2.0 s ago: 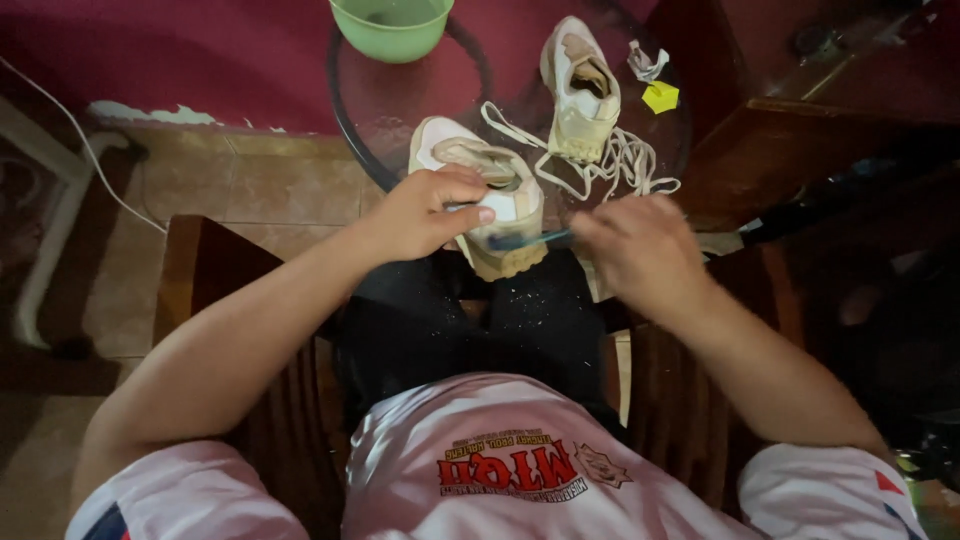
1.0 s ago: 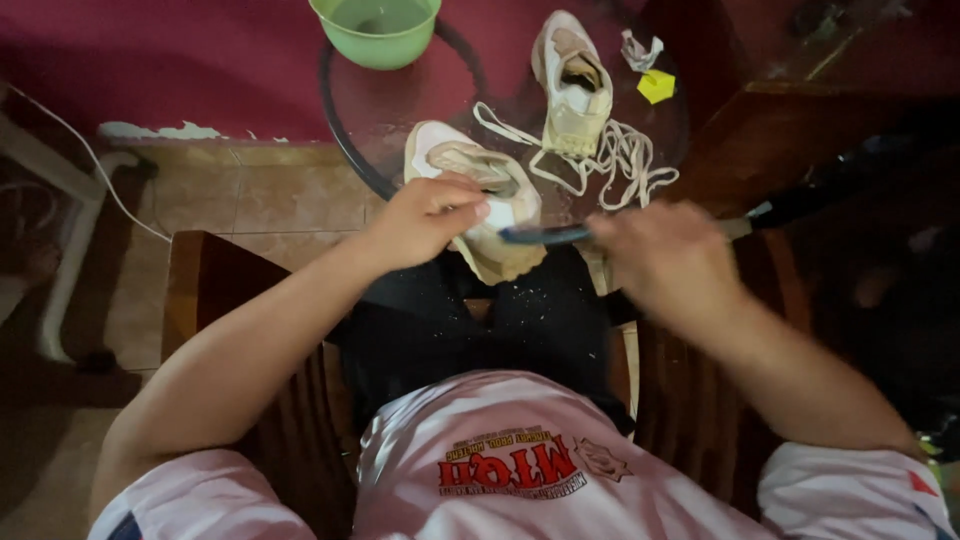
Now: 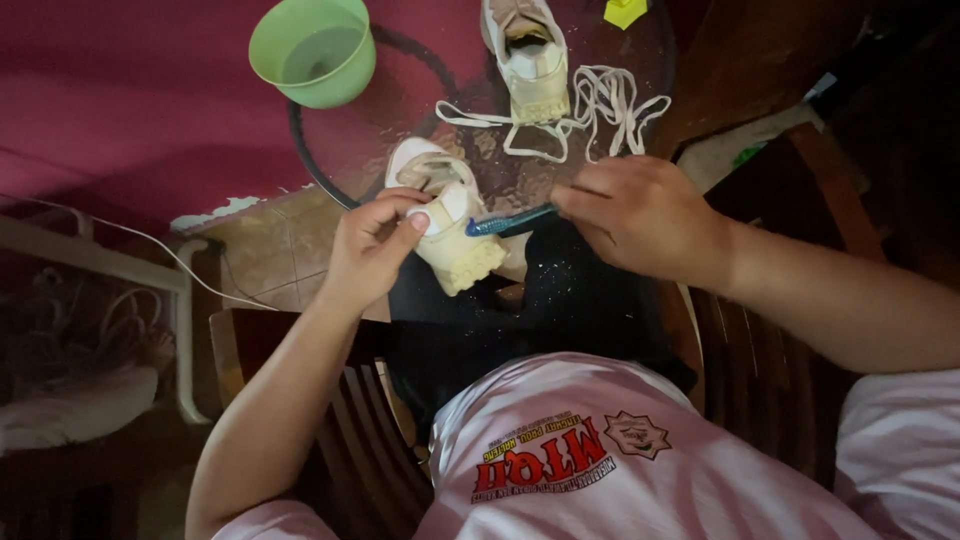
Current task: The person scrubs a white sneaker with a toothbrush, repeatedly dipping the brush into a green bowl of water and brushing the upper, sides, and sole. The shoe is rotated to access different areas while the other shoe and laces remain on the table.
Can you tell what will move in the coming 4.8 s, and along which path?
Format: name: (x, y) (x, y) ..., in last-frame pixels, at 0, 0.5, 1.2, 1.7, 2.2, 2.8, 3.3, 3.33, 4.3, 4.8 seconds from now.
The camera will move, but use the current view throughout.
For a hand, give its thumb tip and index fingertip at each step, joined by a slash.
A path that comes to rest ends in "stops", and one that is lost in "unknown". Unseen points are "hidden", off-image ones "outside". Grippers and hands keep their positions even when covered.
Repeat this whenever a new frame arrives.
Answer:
blue toothbrush: (531, 216) (507, 247) (527, 226) (518, 229) (499, 253) (516, 256) (493, 276) (487, 280) (528, 237) (504, 243)
left hand: (427, 217)/(428, 220) (451, 226)/(449, 230) (439, 241)/(428, 243) (443, 231)/(440, 239) (439, 231)/(435, 242) (414, 235)/(410, 244) (417, 227)/(412, 240) (419, 226)/(413, 239) (429, 224)/(416, 233) (420, 259)/(376, 245)
right hand: (568, 202)/(561, 199) (559, 226)/(530, 223) (556, 216)/(545, 214) (564, 213)/(546, 205) (549, 229)/(519, 228) (544, 240)/(529, 235) (538, 257)/(512, 252) (534, 261)/(509, 253) (563, 229)/(550, 219) (540, 227)/(535, 224)

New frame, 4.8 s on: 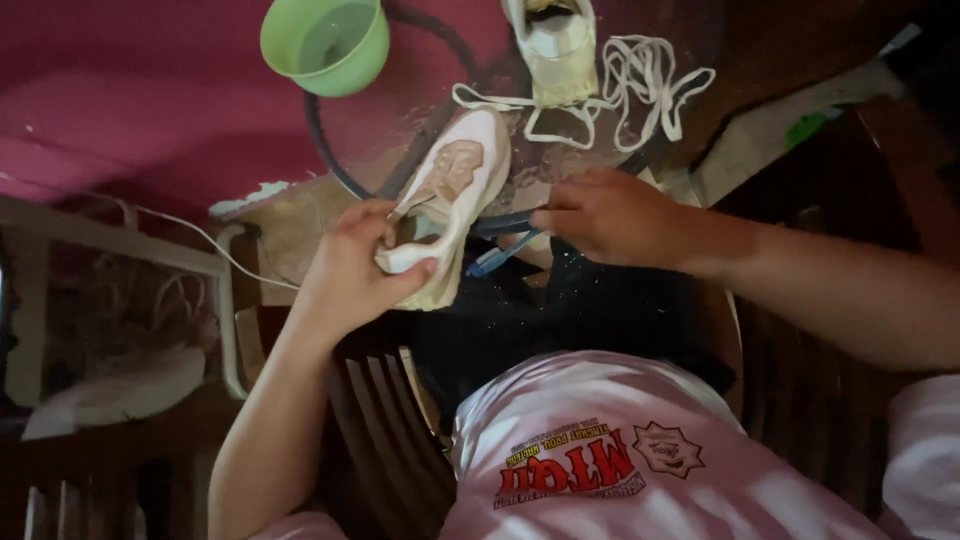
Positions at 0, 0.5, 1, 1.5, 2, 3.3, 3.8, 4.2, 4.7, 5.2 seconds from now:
white and beige sneaker: (447, 207) (470, 189) (462, 174) (460, 179) (462, 183) (462, 189) (463, 187) (461, 181) stops
blue toothbrush: (519, 245) (493, 223) (502, 198) (499, 225) (475, 254) (463, 285) (515, 236) (533, 208) (539, 195) (549, 175)
left hand: (430, 266)/(385, 252) (414, 231)/(406, 220) (409, 215)/(403, 218) (418, 224)/(404, 226) (413, 225)/(401, 232) (412, 228)/(392, 237) (416, 230)/(402, 230) (411, 225)/(398, 231) (408, 230)/(389, 235) (405, 225)/(391, 235)
right hand: (557, 227)/(552, 224) (522, 210)/(532, 206) (524, 206)/(520, 194) (519, 236)/(512, 232) (502, 258)/(497, 254) (497, 287)/(476, 277) (542, 246)/(531, 235) (554, 225)/(550, 213) (566, 212)/(561, 198) (583, 208)/(577, 198)

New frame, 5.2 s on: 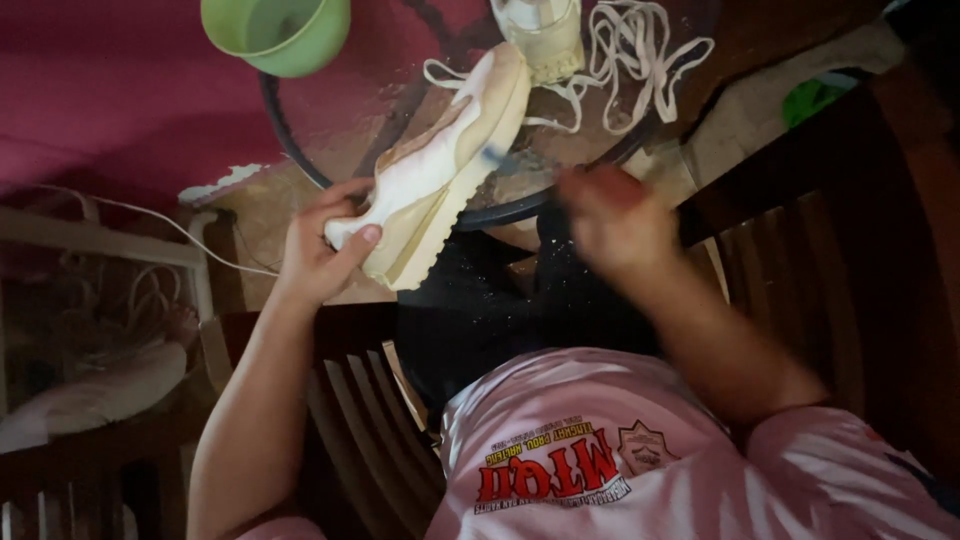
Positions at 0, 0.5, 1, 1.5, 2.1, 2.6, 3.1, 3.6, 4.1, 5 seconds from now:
white and beige sneaker: (438, 171) (434, 171) (432, 172) (426, 176) (417, 184) (420, 177) (423, 174) (425, 174) (431, 169) (436, 174)
blue toothbrush: (534, 165) (518, 188) (554, 124) (563, 108) (562, 117) (531, 155) (476, 228) (446, 289) (467, 253) (452, 259)
right hand: (572, 201)/(565, 189) (552, 204)/(543, 204) (587, 155)/(582, 159) (580, 131)/(585, 125) (583, 137)/(571, 126) (557, 184)/(549, 175) (507, 247)/(496, 237) (471, 300)/(464, 296) (499, 266)/(493, 265) (497, 259)/(476, 257)

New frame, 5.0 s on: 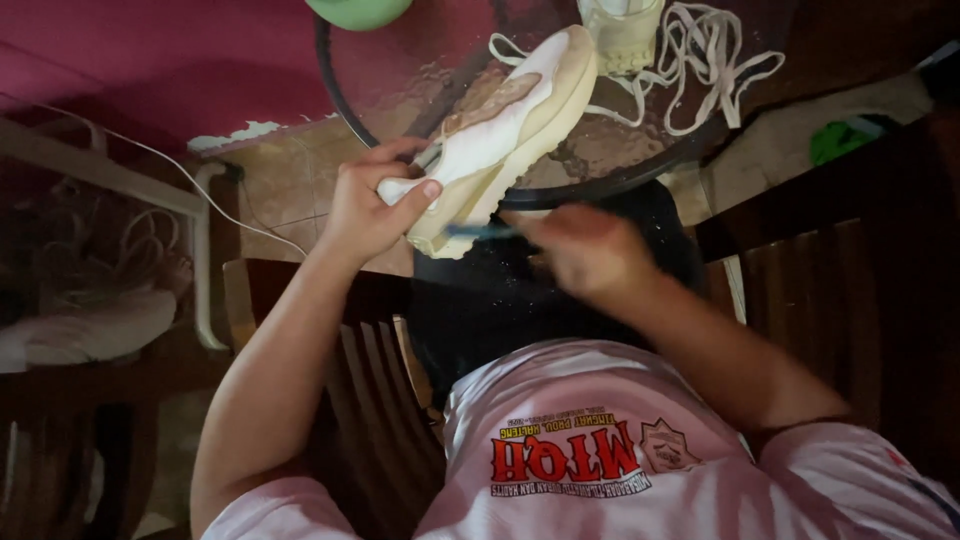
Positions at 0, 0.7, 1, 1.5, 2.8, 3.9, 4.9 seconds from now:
white and beige sneaker: (498, 143) (497, 140) (498, 144) (491, 142) (491, 143) (477, 158) (478, 151)
blue toothbrush: (498, 231) (597, 145) (522, 212) (563, 198) (498, 261) (608, 145) (640, 100)
left hand: (438, 182)/(415, 196) (438, 181)/(414, 194) (432, 185)/(408, 198) (430, 182)/(414, 188) (434, 182)/(412, 192) (409, 190)/(404, 188) (410, 186)/(396, 196)
right hand: (543, 237)/(523, 232) (633, 165)/(626, 156) (553, 223)/(538, 210) (592, 215)/(583, 203) (544, 270)/(527, 264) (642, 149)/(632, 150) (662, 120)/(657, 106)

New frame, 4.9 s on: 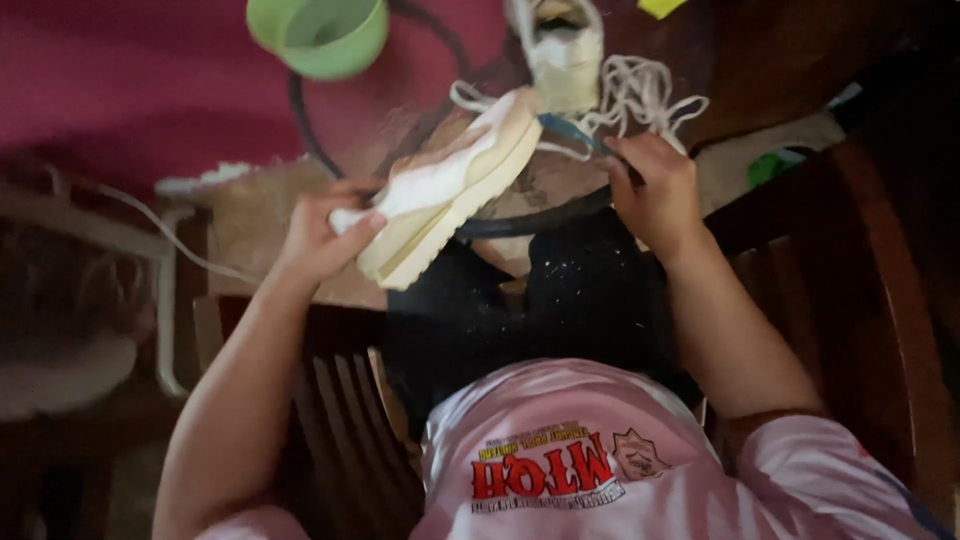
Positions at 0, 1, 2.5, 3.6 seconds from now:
blue toothbrush: (586, 139) (437, 282) (575, 136) (580, 118)
right hand: (607, 156)/(602, 144) (471, 282)/(464, 269) (591, 144)/(586, 140) (594, 137)/(591, 127)

